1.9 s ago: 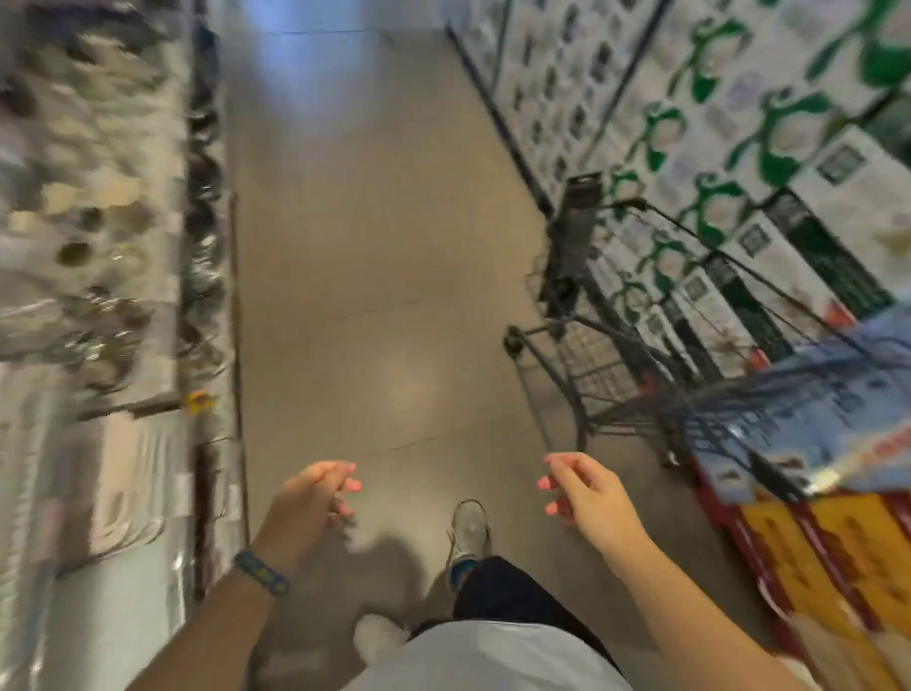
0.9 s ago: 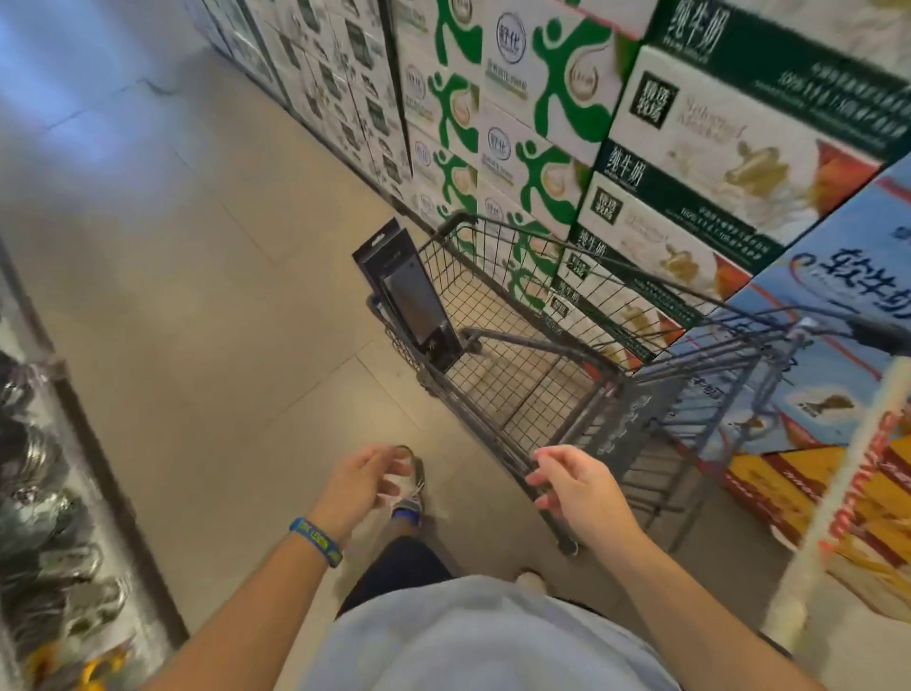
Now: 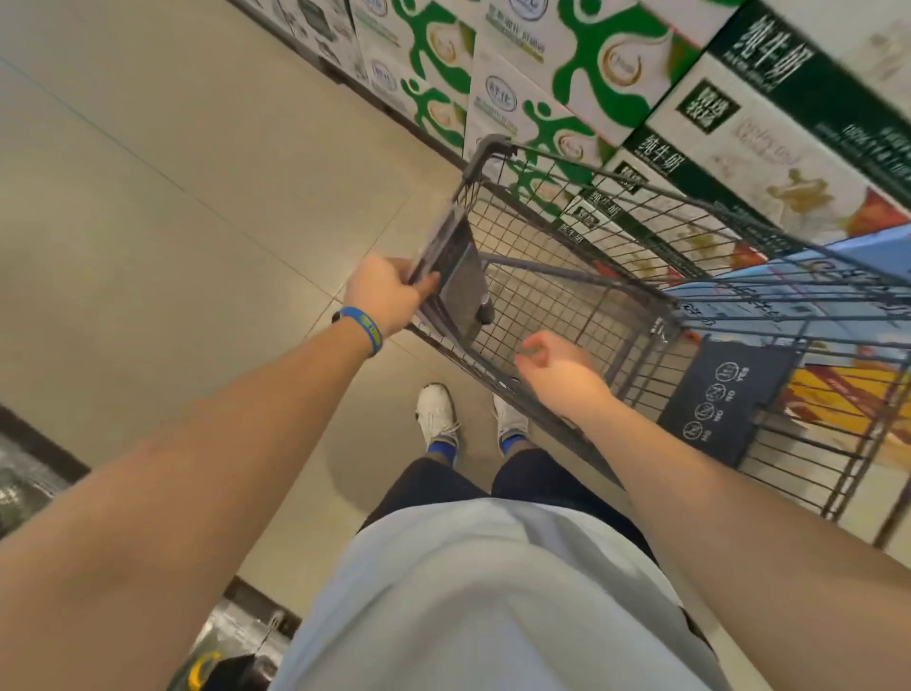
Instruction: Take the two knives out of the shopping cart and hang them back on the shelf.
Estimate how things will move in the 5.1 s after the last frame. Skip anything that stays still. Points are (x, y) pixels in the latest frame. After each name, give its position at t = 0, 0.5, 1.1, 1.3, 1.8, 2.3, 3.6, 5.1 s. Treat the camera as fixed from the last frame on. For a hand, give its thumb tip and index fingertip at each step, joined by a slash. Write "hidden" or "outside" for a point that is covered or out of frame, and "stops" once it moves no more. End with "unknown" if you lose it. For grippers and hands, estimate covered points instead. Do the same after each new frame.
black-handled cleaver in black pack: (461, 285) (526, 233) (615, 200) (653, 253) (743, 280) (651, 299) hidden hidden
black-handled cleaver in black pack: (437, 261) (474, 192) (528, 190) (536, 197) (528, 276) (458, 458) hidden hidden
left hand: (434, 274)/(419, 296) (478, 126)/(451, 172) (532, 219)/(507, 207) (514, 221)/(496, 222) (543, 256)/(464, 299) (437, 575)/(418, 558) unknown
right hand: (520, 353)/(525, 344) (518, 281)/(566, 221) (623, 222)/(601, 237) (699, 258)/(688, 282) (893, 290)/(800, 330) (755, 397)/(687, 399) unknown

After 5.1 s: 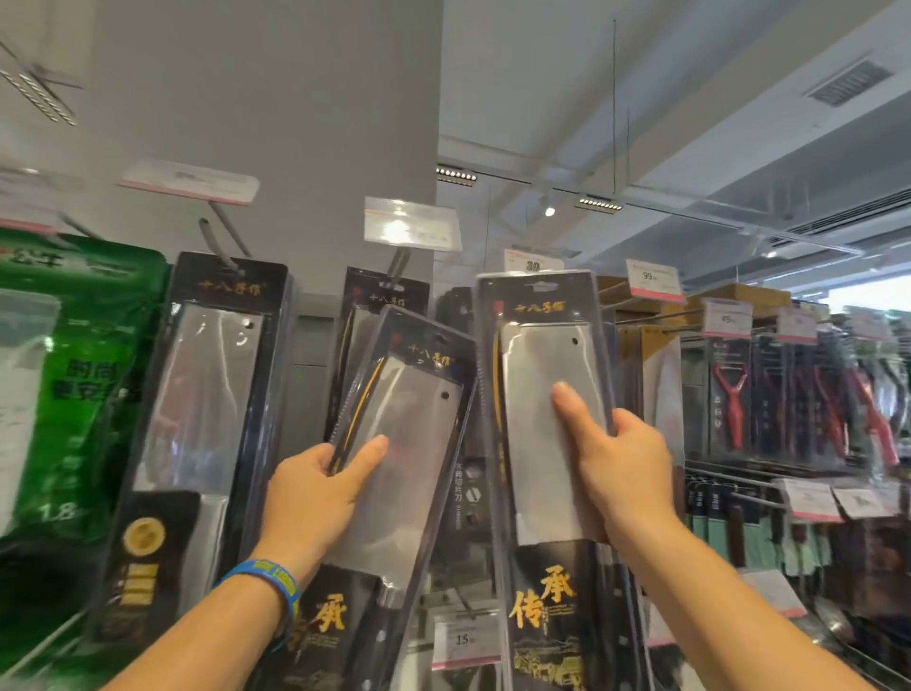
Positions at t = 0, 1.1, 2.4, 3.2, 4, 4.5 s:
black-handled cleaver in black pack: (555, 484) (518, 428) (506, 470) (497, 449) (400, 449) (426, 446)
black-handled cleaver in black pack: (382, 492) (321, 434) (308, 462) (328, 429) stops
white 79.00 price tag: (413, 225) (413, 225) (413, 225) (414, 213) (423, 197) (420, 210)
left hand: (377, 436)/(338, 484) (346, 349)/(296, 407) (340, 340)/(293, 394) (396, 211)/(389, 185) (409, 193)/(382, 211) (411, 202)/(398, 202)
right hand: (564, 383)/(580, 442) (518, 315)/(540, 379) (508, 364)/(522, 416) (498, 360)/(513, 405) (401, 356)/(427, 390) (433, 347)/(450, 396)

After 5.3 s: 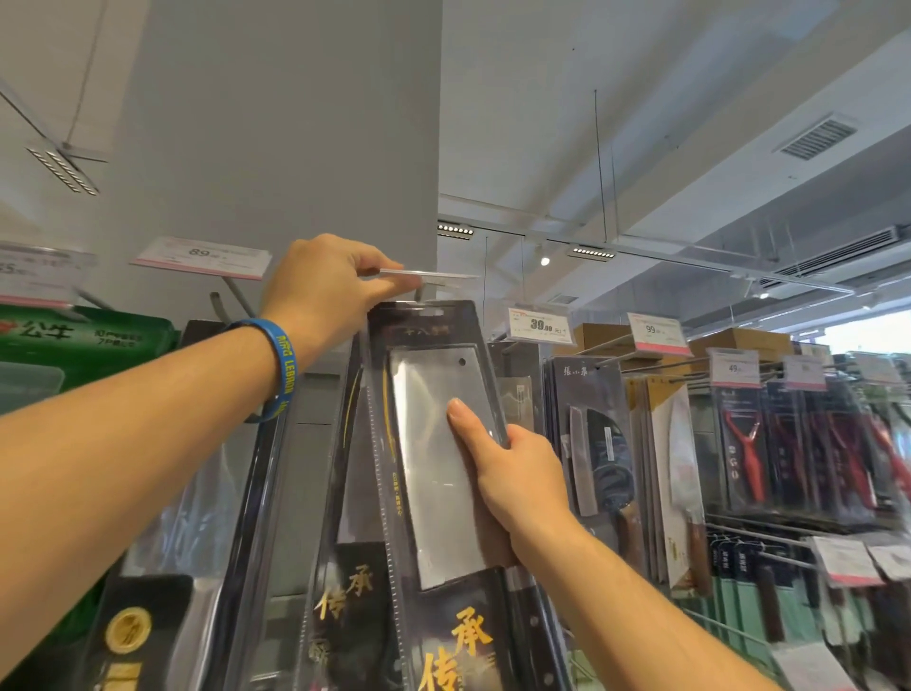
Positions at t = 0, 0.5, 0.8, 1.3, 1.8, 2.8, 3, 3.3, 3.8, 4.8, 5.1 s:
black-handled cleaver in black pack: (448, 513) (445, 516) (444, 514) (455, 507) (452, 511) (396, 515) (391, 489) stops
steel-handled cleaver pack with gold seal: (185, 541) (185, 541) (185, 541) (185, 541) (185, 541) (185, 541) (185, 541) (223, 525) (208, 524) (219, 486) (171, 508)
left hand: (418, 268)/(402, 267) (419, 274)/(402, 278) (421, 278)/(401, 280) (423, 276)/(406, 274) (425, 279)/(407, 274) (347, 397)/(338, 342) (277, 451)/(253, 408) (245, 495)/(175, 427) (201, 457)/(138, 445) (184, 487)/(130, 457) (61, 441)/(124, 470)
right hand: (453, 403)/(469, 455) (451, 409)/(465, 460) (452, 400)/(454, 459) (450, 392)/(450, 459) (436, 401)/(477, 454) (404, 461)/(455, 442) (383, 468)/(392, 447) (311, 505)/(311, 500) (241, 475)/(263, 453) (234, 480)/(233, 482) (266, 465)/(282, 444)

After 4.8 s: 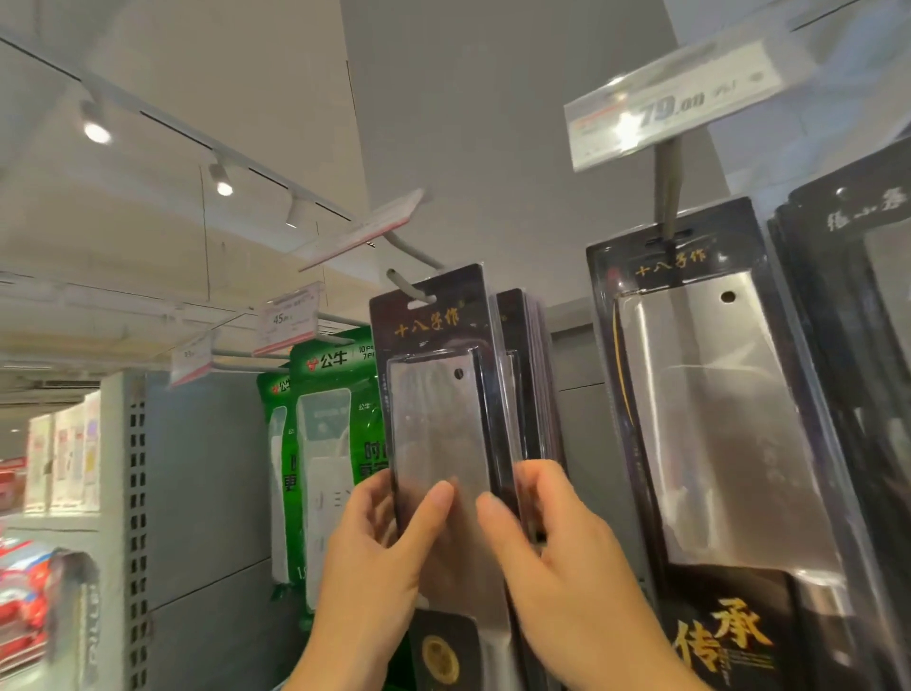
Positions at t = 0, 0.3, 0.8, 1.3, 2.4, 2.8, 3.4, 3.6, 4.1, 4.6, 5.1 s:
steel-handled cleaver pack with gold seal: (453, 506) (441, 514) (450, 520) (444, 516) (458, 517) (452, 522) (446, 524) (451, 515) (454, 503) (462, 505) (464, 523)
left hand: (439, 498)/(402, 463) (345, 456)/(414, 470) (335, 454)/(417, 469) (332, 449)/(416, 465) (338, 422)/(413, 435) (336, 405)/(450, 429) (461, 486)/(350, 373) (567, 510)/(406, 357) (550, 500)/(423, 362) (556, 494)/(440, 363) (551, 494)/(428, 374)
right hand: (484, 488)/(486, 489) (531, 455)/(546, 425) (512, 468)/(507, 433) (574, 435)/(548, 418) (566, 419)/(547, 410) (551, 423)/(538, 421) (571, 417)/(561, 403) (553, 422)/(555, 411) (547, 428)/(537, 424) (591, 421)/(551, 432) (579, 437)/(564, 411)

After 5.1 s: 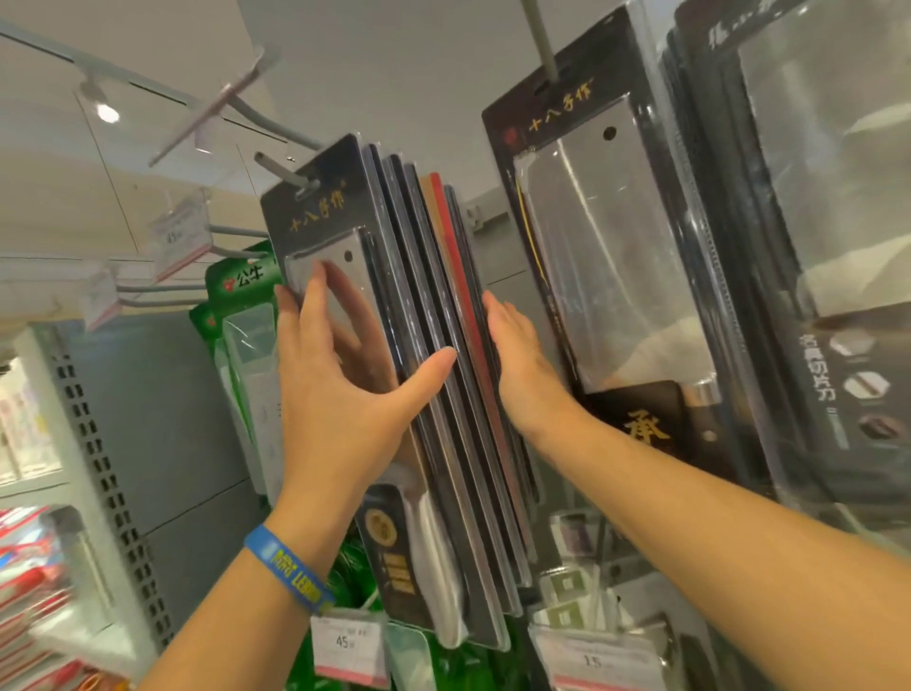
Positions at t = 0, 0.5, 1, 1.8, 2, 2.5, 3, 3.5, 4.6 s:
black-handled cleaver in black pack: (626, 299) (626, 299) (626, 299) (645, 298) (644, 307) (629, 314) (595, 342) (543, 359) (562, 354)
black-handled cleaver in black pack: hidden hidden hidden hidden hidden hidden outside (825, 218) outside
left hand: (451, 352)/(323, 261) (339, 396)/(284, 351) (511, 425)/(534, 414) (654, 293)/(596, 311) (679, 286)/(583, 321) (654, 299)/(541, 336) (535, 254)/(551, 302) (423, 288)/(530, 323) (427, 250)/(545, 283)
right hand: (494, 307)/(483, 288) (554, 477)/(546, 413) (657, 354)/(660, 351) (656, 356)/(783, 217) (662, 356)/(788, 223) (649, 382)/(796, 224) (744, 257)/(710, 227) (666, 325)/(669, 277) (655, 238)/(620, 265)

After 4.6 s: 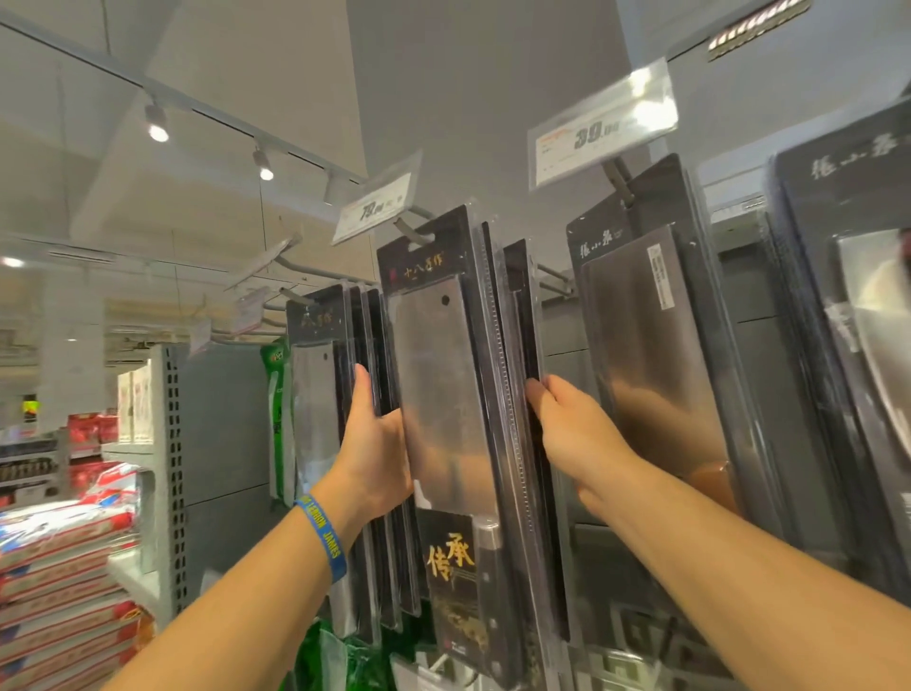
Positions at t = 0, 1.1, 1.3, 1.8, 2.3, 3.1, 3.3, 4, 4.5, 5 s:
black-handled cleaver in black pack: (448, 449) (447, 433) (441, 426) (430, 448) hidden hidden hidden hidden hidden hidden
left hand: (360, 364)/(456, 394) (533, 444)/(396, 326) (535, 433)/(409, 324) (507, 442)/(415, 349) outside outside outside outside outside outside
right hand: (531, 379)/(510, 392) (518, 387)/(493, 398) (522, 379)/(503, 398) (613, 396)/(587, 406) outside outside outside outside outside outside

